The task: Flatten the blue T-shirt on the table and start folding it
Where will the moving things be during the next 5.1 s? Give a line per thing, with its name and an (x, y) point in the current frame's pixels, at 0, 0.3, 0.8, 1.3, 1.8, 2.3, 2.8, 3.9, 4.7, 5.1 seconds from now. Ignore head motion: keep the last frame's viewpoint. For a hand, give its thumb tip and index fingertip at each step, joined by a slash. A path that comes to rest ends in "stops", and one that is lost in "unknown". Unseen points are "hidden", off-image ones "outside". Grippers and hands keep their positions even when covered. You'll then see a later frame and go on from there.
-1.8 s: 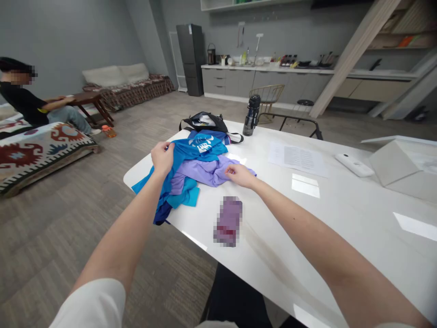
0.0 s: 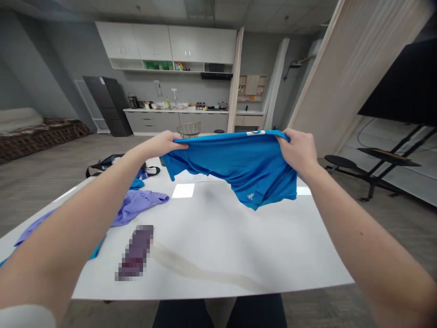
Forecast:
blue T-shirt with chest logos: (236, 164) (230, 176) (212, 242) (214, 241) (211, 230) (209, 247) (204, 230) (220, 171) (241, 241) (218, 222)
left hand: (189, 146)/(179, 147) (190, 164)/(191, 173) (191, 208)/(192, 202) (226, 195)/(227, 197) (193, 182)/(189, 185) (206, 207)/(208, 206) (171, 172)/(176, 171) (113, 90)/(123, 103) (210, 192)/(211, 191) (167, 157)/(169, 163)
right hand: (276, 133)/(277, 140) (257, 106)/(261, 111) (229, 189)/(228, 188) (249, 205)/(253, 206) (255, 183)/(255, 184) (232, 230)/(227, 231) (238, 223)/(240, 219) (338, 64)/(326, 68) (262, 129)/(255, 120) (261, 168)/(270, 176)

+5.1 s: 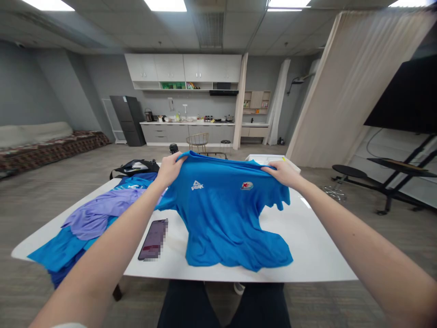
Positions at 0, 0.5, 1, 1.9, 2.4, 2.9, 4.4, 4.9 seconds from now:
blue T-shirt with chest logos: (225, 210) (225, 194) (227, 170) (218, 219) stops
left hand: (186, 156)/(186, 161) (157, 128)/(153, 139) (91, 7)/(103, 34) (195, 180)/(192, 183) (188, 183)/(186, 185) (190, 179)/(186, 181) (237, 214)/(239, 204) (243, 206)/(244, 201)
right hand: (261, 166)/(269, 174) (296, 133)/(291, 136) unknown

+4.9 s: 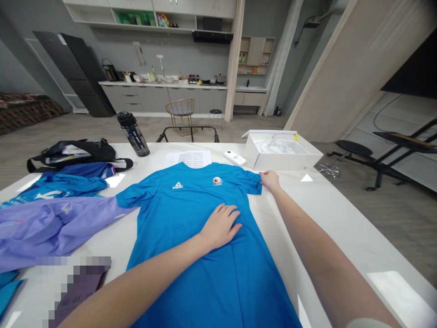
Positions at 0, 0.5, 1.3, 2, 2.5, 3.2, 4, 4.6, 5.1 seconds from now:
blue T-shirt with chest logos: (201, 237) (199, 233) (200, 238) (203, 237) (202, 241) (202, 242) (201, 252) stops
lavender shirt: (48, 226) (48, 226) (48, 226) (48, 226) (48, 226) (48, 226) (48, 226) outside outside
left hand: (243, 224)/(243, 213) (262, 190)/(256, 190) (263, 209)/(267, 204) outside outside outside (72, 302)/(86, 275) (71, 209)/(79, 200) (132, 193)/(121, 192)
right hand: (259, 173)/(260, 176) (256, 176)/(259, 173) (261, 174)/(261, 172) outside/(259, 313) outside/(294, 318) outside outside (230, 223)/(233, 218) (244, 193)/(247, 193)

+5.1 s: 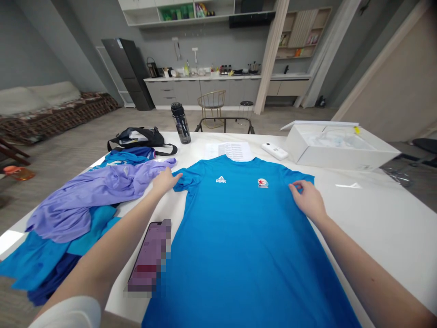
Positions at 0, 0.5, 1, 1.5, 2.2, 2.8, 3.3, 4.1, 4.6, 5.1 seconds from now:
blue T-shirt with chest logos: (242, 232) (243, 230) (242, 230) (242, 229) (241, 226) (241, 226) (241, 226) (240, 221) (240, 221) (239, 213)
left hand: (181, 174)/(172, 172) (179, 170)/(176, 169) (185, 173)/(178, 175) (182, 166)/(179, 166) (181, 163)/(178, 158) (190, 170)/(186, 172) (184, 171)/(179, 171) (205, 169)/(203, 162) (211, 169)/(208, 163) (220, 156)/(219, 157)
right hand: (289, 186)/(292, 187) (286, 177)/(292, 176) (285, 177)/(291, 176) (285, 177)/(291, 177) (285, 177)/(291, 177) (286, 177)/(291, 176) (286, 176)/(291, 175) (279, 169)/(285, 167) (260, 167)/(263, 162) (261, 156)/(261, 158)

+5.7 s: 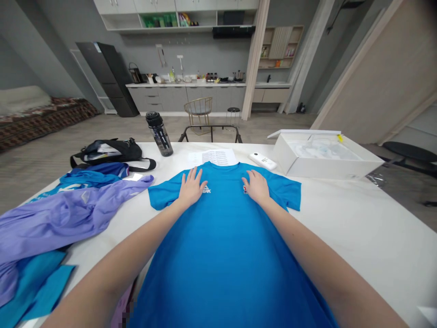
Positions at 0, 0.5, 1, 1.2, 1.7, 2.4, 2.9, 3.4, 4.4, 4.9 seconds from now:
blue T-shirt with chest logos: (227, 237) (227, 237) (227, 237) (227, 237) (229, 247) (231, 275) (233, 309) (233, 309) (234, 283) (211, 285)
left hand: (206, 181)/(203, 170) (213, 293)/(213, 258) outside outside outside outside outside outside outside outside
right hand: (244, 178)/(247, 171) (248, 270)/(246, 243) outside outside outside outside outside outside (291, 172)/(290, 176) (236, 155)/(239, 154)

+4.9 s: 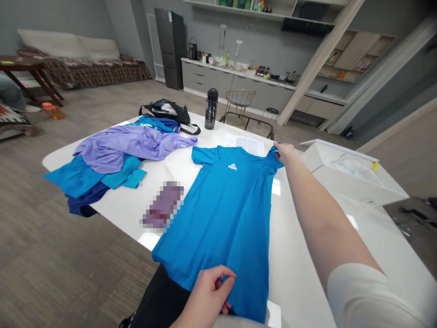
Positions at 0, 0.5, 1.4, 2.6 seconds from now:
left hand: (238, 276)/(236, 280) (223, 287)/(229, 285) (226, 288)/(226, 290) (238, 274)/(245, 255)
right hand: (271, 144)/(274, 144) (247, 160)/(251, 159) (252, 161)/(256, 158) (241, 167)/(241, 165)

